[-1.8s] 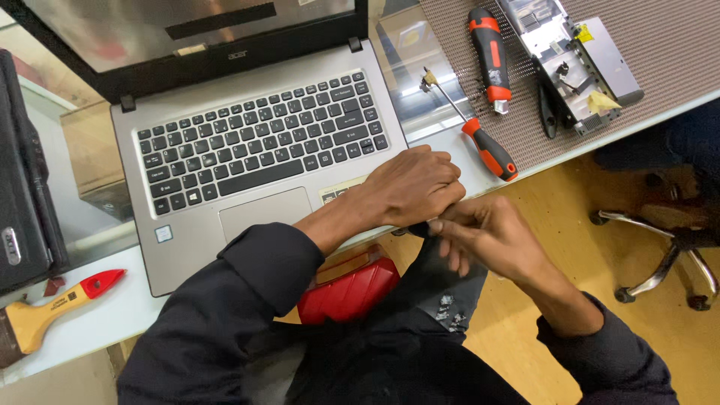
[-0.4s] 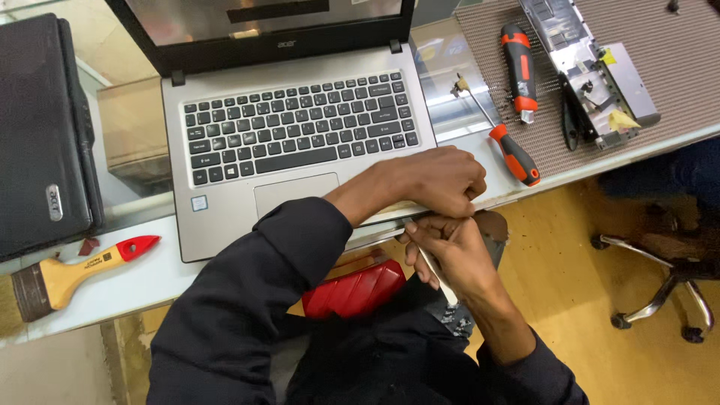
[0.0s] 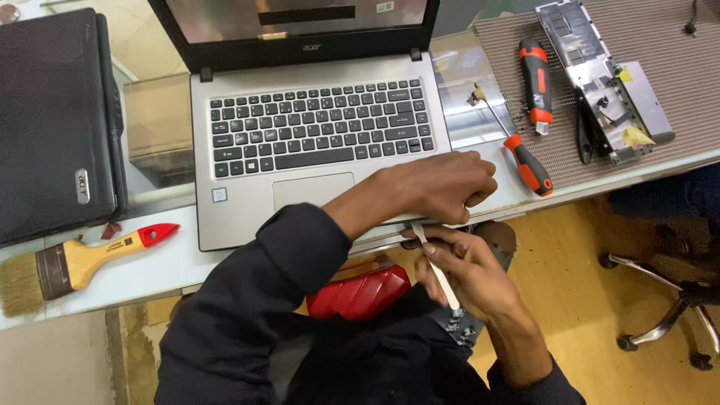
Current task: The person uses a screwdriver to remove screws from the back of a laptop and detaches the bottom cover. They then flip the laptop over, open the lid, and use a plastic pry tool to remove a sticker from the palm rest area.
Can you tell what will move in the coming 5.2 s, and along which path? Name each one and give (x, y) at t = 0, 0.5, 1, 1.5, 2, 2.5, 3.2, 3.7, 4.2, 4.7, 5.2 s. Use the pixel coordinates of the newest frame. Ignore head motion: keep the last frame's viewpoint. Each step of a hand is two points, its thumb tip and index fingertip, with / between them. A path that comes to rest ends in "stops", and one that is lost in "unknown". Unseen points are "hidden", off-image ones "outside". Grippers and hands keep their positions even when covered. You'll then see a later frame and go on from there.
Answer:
flat metal pry tool: (435, 268) (434, 284) (433, 280) (427, 263) (409, 267) (376, 300) (364, 246) (355, 255) (354, 253) (367, 239) (347, 243)
left hand: (463, 219)/(462, 209) (462, 209)/(476, 209) (446, 215)/(460, 195) (384, 234)/(371, 184) (384, 232)/(374, 190) (406, 214)/(414, 181) (389, 249)/(412, 194) (349, 247)/(420, 188) (338, 257)/(409, 197) (417, 213)/(411, 184) (352, 251)/(378, 177)
right hand: (426, 251)/(411, 241) (412, 244)/(409, 270) (415, 241)/(405, 261) (418, 242)/(406, 255) (394, 243)/(381, 254) (365, 280)/(367, 306) (374, 264)/(403, 212) (349, 253)/(354, 245) (355, 243)/(355, 241) (371, 241)/(367, 244) (321, 252)/(314, 263)

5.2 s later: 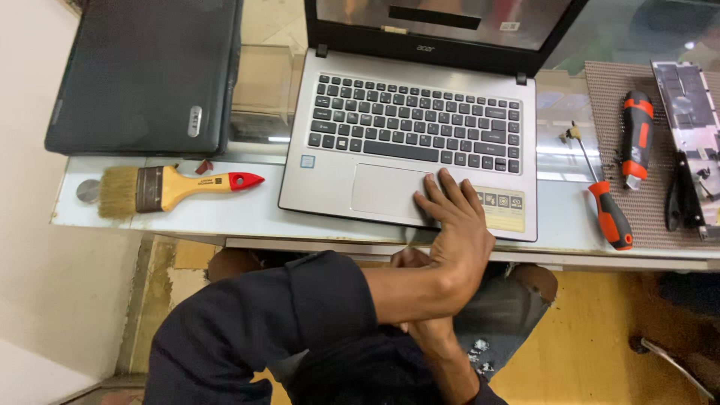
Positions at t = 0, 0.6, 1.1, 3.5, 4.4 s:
silver Acer laptop: (415, 118) (415, 118) (415, 118) (420, 124) (424, 144)
flat metal pry tool: (409, 242) (349, 245) (331, 249) (516, 45) (459, 238)
left hand: (416, 251)/(464, 186) (478, 238)/(466, 197) (487, 247)/(474, 198) (393, 267)/(404, 253) (394, 274)/(403, 245)
right hand: (383, 244)/(372, 252) (345, 250)/(334, 266) (325, 246)/(316, 270) (543, 74)/(523, 57) (451, 231)/(435, 212)

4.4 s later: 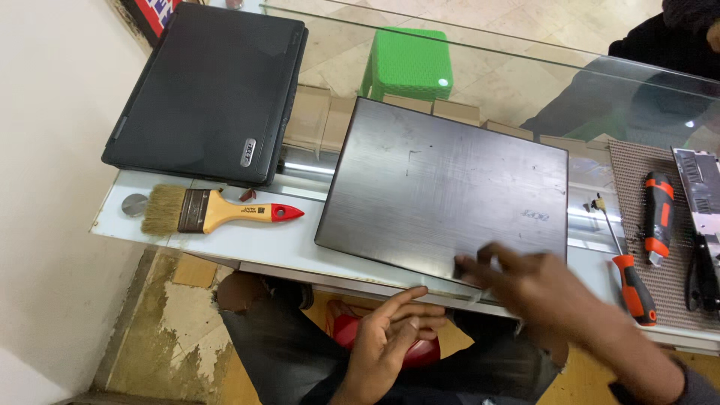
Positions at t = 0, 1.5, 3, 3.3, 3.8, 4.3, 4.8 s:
silver Acer laptop: (448, 194) (512, 252) (421, 228) (423, 233) (441, 220) (444, 205) (440, 203)
flat metal pry tool: (484, 292) (667, 336) (596, 329) (590, 314) (581, 287) (576, 299) (570, 311)
left hand: (422, 322)/(428, 293) (388, 246)/(404, 224) (431, 308)/(427, 295) (434, 304)/(397, 276) (469, 316)/(463, 336) (496, 338)/(494, 305) (486, 358)/(494, 304)
right hand: (475, 284)/(461, 263) (649, 263)/(619, 253) (544, 310)/(549, 270) (538, 299)/(539, 264) (543, 271)/(560, 256) (542, 239)/(554, 238) (538, 241)/(549, 223)

